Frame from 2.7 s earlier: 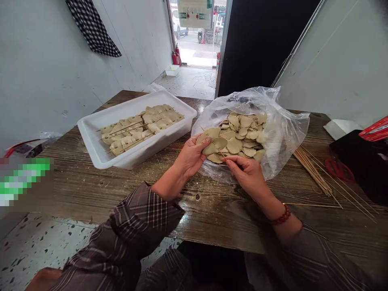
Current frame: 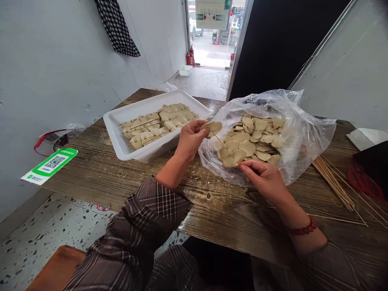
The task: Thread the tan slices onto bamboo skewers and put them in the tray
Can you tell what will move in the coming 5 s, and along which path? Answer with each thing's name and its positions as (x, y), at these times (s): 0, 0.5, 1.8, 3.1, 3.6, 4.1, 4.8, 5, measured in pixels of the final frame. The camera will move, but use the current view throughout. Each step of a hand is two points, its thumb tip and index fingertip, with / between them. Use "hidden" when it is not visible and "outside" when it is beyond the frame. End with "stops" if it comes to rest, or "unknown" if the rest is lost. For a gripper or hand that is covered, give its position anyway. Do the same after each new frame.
tan slice: (212, 129) (211, 128) (213, 130) (219, 133) (224, 134) (226, 134) (220, 132) (221, 133)
left hand: (211, 129)/(210, 126) (210, 129)/(210, 126) (213, 130)/(211, 128) (217, 133)/(212, 133) (225, 134)/(223, 135) (229, 139)/(225, 139) (222, 130)/(223, 131) (225, 132)/(225, 133)

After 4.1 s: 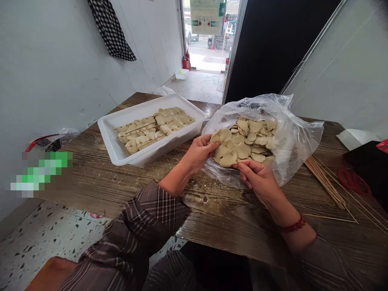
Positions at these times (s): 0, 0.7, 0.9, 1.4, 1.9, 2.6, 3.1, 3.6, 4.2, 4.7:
bamboo skewer with tan slices: (227, 151) (221, 150) (222, 150) (226, 152) (248, 137) (252, 134) (235, 142) (226, 154) stops
tan slice: (221, 137) (215, 136) (216, 136) (221, 140) (247, 124) (253, 123) (232, 132) (219, 146) stops
tan slice: hidden hidden hidden hidden hidden hidden (213, 141) (203, 130) (202, 130) (203, 132)
left hand: (224, 142)/(220, 142) (217, 134)/(218, 135) (220, 136)/(220, 136) (226, 140)/(226, 141) (221, 145)/(222, 143) (222, 160)/(226, 161) (216, 139)/(216, 137) (205, 133)/(203, 127) (202, 131)/(203, 127) (205, 133)/(207, 131)
right hand: (239, 164)/(234, 168) (235, 168)/(230, 169) (236, 167)/(230, 168) (235, 167)/(230, 169) (255, 153)/(250, 154) (259, 150)/(252, 152) (249, 159)/(243, 162) (243, 170)/(238, 172) stops

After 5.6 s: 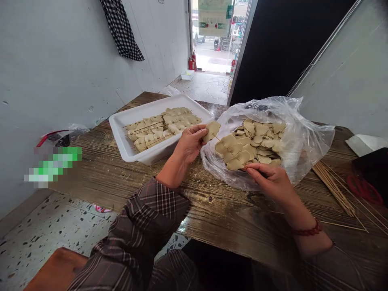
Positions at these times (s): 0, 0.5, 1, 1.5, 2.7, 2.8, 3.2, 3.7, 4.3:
bamboo skewer with tan slices: (232, 152) (232, 152) (232, 152) (230, 151) (230, 148) (230, 148) (225, 151) (226, 149) (235, 136)
tan slice: (210, 132) (214, 132) (216, 134) (216, 133) (221, 131) (221, 131) (216, 138) (211, 138) (222, 128)
left hand: (211, 131)/(211, 129) (212, 133)/(214, 130) (216, 134)/(216, 127) (217, 130)/(221, 129) (221, 132)/(224, 134) (221, 132)/(225, 133) (223, 138)/(225, 138) (217, 135)/(223, 137) (221, 139)/(227, 139)
right hand: (247, 170)/(241, 171) (247, 169)/(241, 171) (245, 169)/(240, 172) (242, 169)/(237, 173) (245, 166)/(238, 168) (244, 166)/(237, 168) (242, 172)/(238, 171) (244, 167)/(243, 165) (251, 151)/(252, 151)

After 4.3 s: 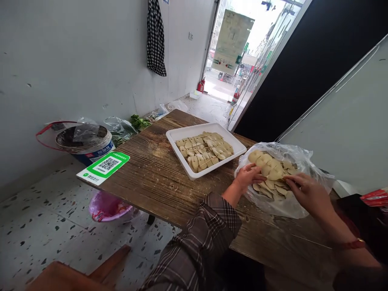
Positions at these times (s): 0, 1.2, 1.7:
bamboo skewer with tan slices: (269, 166) (216, 133) (213, 145)
tan slice: (257, 158) (205, 130) (201, 144)
left hand: (263, 167)/(261, 167) (271, 179)/(270, 183) (271, 177)/(269, 182)
right hand: (286, 181)/(282, 180) (235, 137)/(232, 139) (234, 142)/(231, 146)

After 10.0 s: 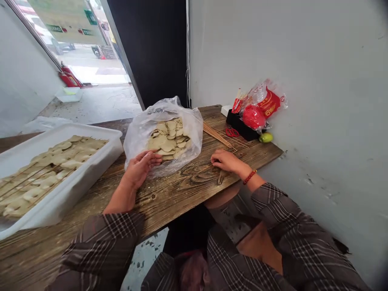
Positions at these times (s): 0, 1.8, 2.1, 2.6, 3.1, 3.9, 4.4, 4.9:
bare bamboo skewer: (218, 165) (194, 155) (190, 159) (184, 165) (183, 166) stops
tan slice: hidden hidden (161, 152) (150, 152) stops
left hand: (155, 153)/(158, 151) (168, 145)/(164, 145) (160, 149)/(155, 149) (151, 150)/(147, 152) (150, 152)/(144, 146) (145, 150)/(143, 150) (150, 151)/(149, 152) (147, 151)/(146, 151)
right hand: (215, 164)/(213, 163) (177, 137)/(179, 142) (172, 147)/(168, 147) (169, 156)/(166, 158) (170, 161)/(162, 161) stops

